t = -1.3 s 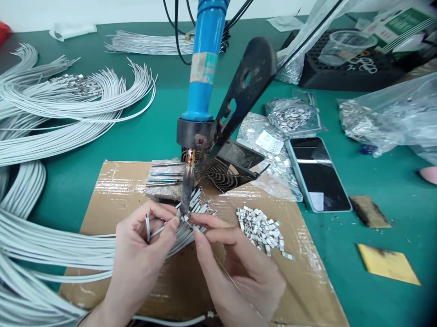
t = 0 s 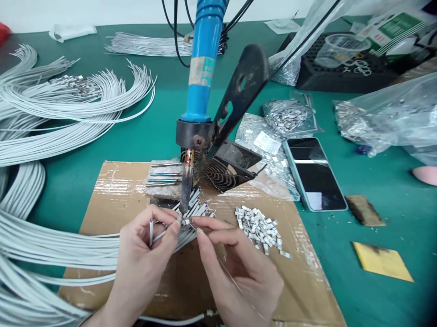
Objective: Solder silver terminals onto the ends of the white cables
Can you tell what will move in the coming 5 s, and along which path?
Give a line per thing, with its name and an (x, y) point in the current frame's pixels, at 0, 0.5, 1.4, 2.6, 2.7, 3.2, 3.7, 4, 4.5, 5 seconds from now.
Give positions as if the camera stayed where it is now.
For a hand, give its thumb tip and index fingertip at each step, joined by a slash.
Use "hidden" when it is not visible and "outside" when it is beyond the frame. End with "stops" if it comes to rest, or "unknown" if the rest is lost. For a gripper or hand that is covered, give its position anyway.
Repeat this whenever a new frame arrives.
white cable: (160, 236) (166, 265) (187, 307) stops
white cable: (151, 232) (160, 259) (179, 293) (179, 287) (180, 288) outside (151, 315) outside (162, 326) (166, 323)
thin solder wire: (226, 271) (280, 256) (267, 267) (246, 315) (243, 311) hidden hidden hidden outside outside
small silver terminal: (186, 222) (196, 250) (206, 279) stops
left hand: (178, 219)/(177, 232) (184, 249)/(185, 265) (181, 288)/(191, 287) (184, 280)/(174, 293) (186, 282)/(176, 296) outside (157, 308)/(167, 324) outside outside/(172, 311) (173, 325)/(173, 310)
right hand: (201, 233)/(200, 249) (331, 256)/(265, 238) (225, 230)/(226, 238) (198, 271)/(192, 278) (197, 269)/(189, 273) outside/(414, 274) outside outside (204, 317)/outside (209, 313)/outside

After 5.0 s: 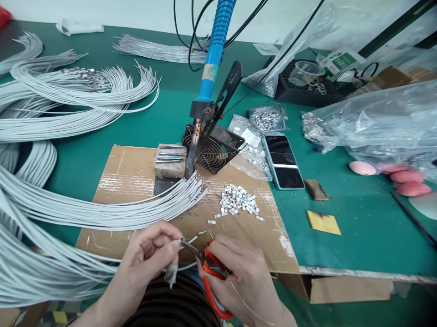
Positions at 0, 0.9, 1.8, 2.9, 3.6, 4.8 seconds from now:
white cable: (178, 243) (171, 242) (181, 245) (179, 232) (183, 239) (193, 240)
thin solder wire: (239, 295) hidden hidden hidden (222, 264) (239, 257)
red-handled scissors: (209, 271) (284, 251) (207, 273) (377, 230) stops
left hand: (185, 237)/(181, 242) (176, 234)/(177, 243) (183, 238)/(184, 244) (185, 224)/(176, 241) (182, 234)/(179, 249) (191, 240)/(193, 262)
right hand: (206, 250)/(214, 274) (255, 224)/(266, 251) (204, 260)/(219, 271) (316, 230)/(310, 234) (188, 239)/(182, 236) (198, 241)/(199, 249)

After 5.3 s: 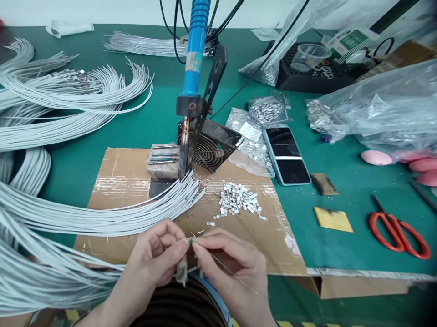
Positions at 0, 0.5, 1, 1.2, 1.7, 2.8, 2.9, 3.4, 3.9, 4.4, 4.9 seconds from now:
white cable: (188, 242) (187, 241) (185, 241) (186, 243) (182, 230) (185, 226) (185, 226) (185, 225) (185, 225) (166, 221) (163, 204)
thin solder wire: (228, 270) (230, 266) (228, 258) (228, 256) (270, 241) (236, 237) (238, 236) (235, 233) (234, 233) (207, 217) (220, 223)
small silver terminal: hidden hidden hidden hidden (232, 209) (193, 225) (193, 224) (192, 225) (192, 226) (191, 213) (186, 193)
left hand: (192, 233)/(182, 250) (193, 233)/(176, 247) (193, 235)/(183, 246) (193, 236)/(183, 250) (194, 225)/(182, 233) (189, 228)/(182, 232) (189, 228)/(182, 232) (191, 228)/(182, 233) (190, 225)/(182, 232) (186, 213)/(179, 220) (183, 196)/(176, 202)
right hand: (193, 243)/(189, 250) (192, 245)/(187, 247) (189, 231)/(197, 251) (185, 237)/(191, 255) (237, 208)/(231, 212) (194, 226)/(193, 224) (193, 226)/(194, 224) (193, 223)/(191, 221) (193, 223)/(190, 223) (217, 214)/(207, 198) (199, 203)/(204, 218)

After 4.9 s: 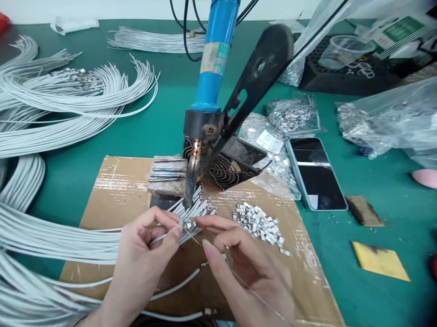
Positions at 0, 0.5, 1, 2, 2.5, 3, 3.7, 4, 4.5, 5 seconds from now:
white cable: (161, 238) (160, 224) stops
thin solder wire: (236, 276) (236, 254) stops
small silver terminal: (190, 224) (188, 212) stops
left hand: (187, 227)/(178, 236) (180, 207)/(177, 218) (181, 205)/(177, 217) (178, 206)/(175, 218) (180, 207)/(177, 217) (183, 208)/(177, 218) stops
right hand: (207, 239)/(213, 264) (206, 224)/(213, 241) (205, 221)/(212, 241) (204, 221)/(210, 242) (204, 221)/(210, 241) (203, 220)/(211, 242) (205, 222)/(213, 243) (204, 221)/(212, 244) stops

